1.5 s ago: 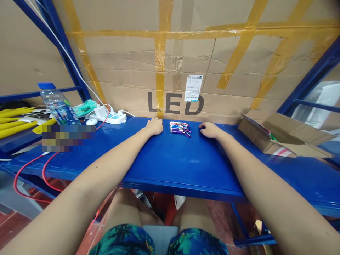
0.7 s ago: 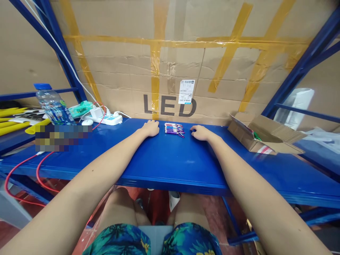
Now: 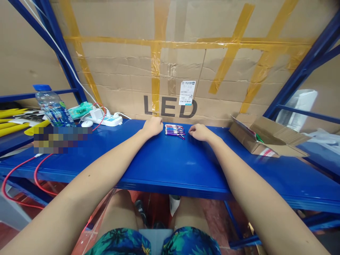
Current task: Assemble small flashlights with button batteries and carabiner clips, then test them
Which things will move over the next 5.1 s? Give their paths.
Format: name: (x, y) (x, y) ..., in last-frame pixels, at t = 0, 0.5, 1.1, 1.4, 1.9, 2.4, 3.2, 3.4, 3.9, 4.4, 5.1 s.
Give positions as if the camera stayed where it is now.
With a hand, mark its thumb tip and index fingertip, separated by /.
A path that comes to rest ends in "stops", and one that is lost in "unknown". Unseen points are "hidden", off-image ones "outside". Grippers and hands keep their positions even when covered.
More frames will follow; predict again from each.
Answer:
left hand: (160, 123)/(161, 126) (176, 136)/(177, 138) (180, 134)/(180, 135) (181, 133)/(183, 134) (179, 133)/(178, 134) (177, 134)/(178, 137) (177, 135)/(177, 137) (177, 135)/(178, 139) (176, 136)/(174, 137) (171, 137)/(174, 140) (165, 136)/(168, 139)
right hand: (191, 133)/(188, 135) (184, 139)/(181, 141) (181, 138)/(179, 136) (181, 138)/(183, 137) (180, 136)/(181, 137) (181, 135)/(181, 138) (181, 134)/(180, 136) (181, 134)/(180, 136) (182, 134)/(183, 136) stops

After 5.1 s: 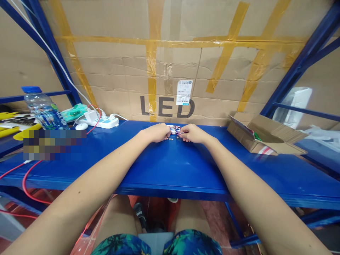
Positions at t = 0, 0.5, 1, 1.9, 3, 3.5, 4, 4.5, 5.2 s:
purple mini flashlight: (168, 135) (168, 130) (169, 135) (169, 134) (166, 130) (161, 136) (156, 143) (156, 143) (152, 141)
left hand: (163, 137)/(166, 140) (167, 132)/(170, 136) (165, 136)/(173, 141) (166, 138)/(172, 142) (167, 133)/(170, 132) (157, 140)/(157, 137) (160, 142)/(161, 140) (161, 141)/(161, 139) (157, 139)/(158, 138)

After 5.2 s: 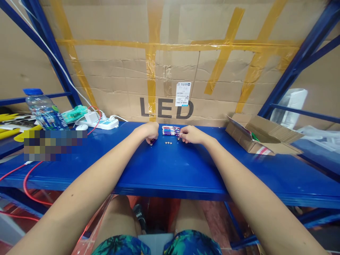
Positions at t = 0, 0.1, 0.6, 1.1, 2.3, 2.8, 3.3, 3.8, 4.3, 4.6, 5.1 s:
purple mini flashlight: (152, 142) (151, 142) (158, 144) stops
purple carabiner clip with cap: (180, 135) (180, 135) (180, 135) (180, 135) (177, 125) (177, 123) (177, 128) (179, 131) (180, 134) stops
left hand: (156, 140)/(157, 139) (157, 140)/(157, 138) (161, 142)/(162, 141) (164, 143)/(164, 142) (174, 126)/(173, 125) (173, 122)/(174, 122) (175, 128)/(176, 129) (163, 129)/(164, 128) (161, 138)/(163, 138) (164, 138)/(163, 139) (165, 139)/(164, 138)
right hand: (180, 136)/(182, 139) (180, 136)/(182, 139) (181, 137)/(182, 139) (180, 137)/(181, 140) (175, 124)/(178, 122) (176, 122)/(179, 122) (173, 131)/(178, 131) (179, 134)/(179, 133) (179, 134)/(180, 136) stops

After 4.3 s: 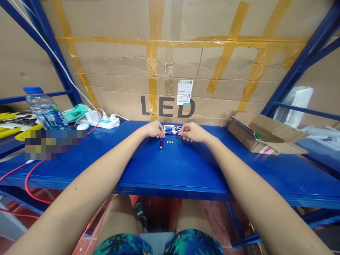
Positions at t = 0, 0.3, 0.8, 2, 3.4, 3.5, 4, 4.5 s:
purple carabiner clip with cap: (181, 133) (181, 133) (181, 133) (180, 135) (185, 146) stops
left hand: (163, 137)/(164, 137) (165, 137)/(165, 138) (166, 138)/(165, 137) (164, 137)/(164, 138) (159, 132)/(157, 133) (159, 131)/(157, 133) (163, 129)/(164, 130) (167, 131)/(168, 132)
right hand: (181, 133)/(181, 135) (180, 134)/(181, 135) (181, 134)/(181, 136) (181, 136)/(181, 137) (185, 146)/(184, 145) (185, 146)/(184, 146) (189, 133)/(189, 135) (184, 147)/(182, 146)

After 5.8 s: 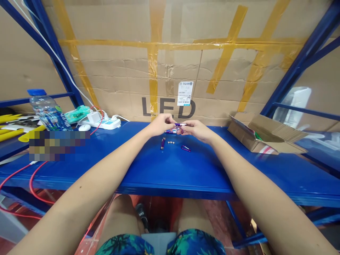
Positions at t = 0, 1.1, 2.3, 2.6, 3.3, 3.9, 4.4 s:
purple mini flashlight: (175, 125) (175, 127) (173, 131) (172, 133) (170, 134) stops
purple carabiner clip with cap: (183, 125) (181, 127) (181, 129) (181, 129) (180, 130) stops
left hand: (174, 125)/(172, 124) (178, 126)/(178, 129) (170, 132)/(174, 135) (166, 134)/(175, 137) (165, 135)/(174, 139) (166, 136)/(171, 142) (165, 137)/(171, 142)
right hand: (180, 127)/(178, 128) (180, 128)/(183, 132) (183, 129)/(183, 133) (182, 130)/(181, 133) (179, 131)/(178, 135) (177, 132)/(175, 136) (177, 132)/(175, 136)

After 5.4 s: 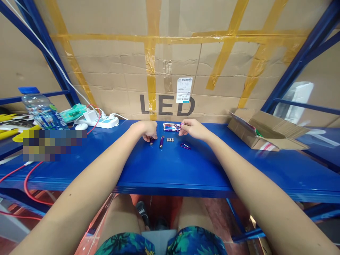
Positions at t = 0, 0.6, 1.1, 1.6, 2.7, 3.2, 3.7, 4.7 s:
purple mini flashlight: (151, 140) (149, 142) (156, 142) (157, 142) stops
left hand: (157, 139)/(155, 139) (153, 139)/(154, 137) (158, 139)/(160, 138) (160, 140)/(162, 137) (159, 137)/(161, 137) (159, 137)/(162, 136) (175, 130)/(176, 126) (176, 126)/(175, 126)
right hand: (180, 126)/(181, 130) (180, 128)/(181, 131) (179, 129)/(181, 133) (179, 130)/(180, 133) (179, 131)/(181, 134) (179, 131)/(181, 134) (178, 128)/(179, 131) (178, 125)/(174, 126)

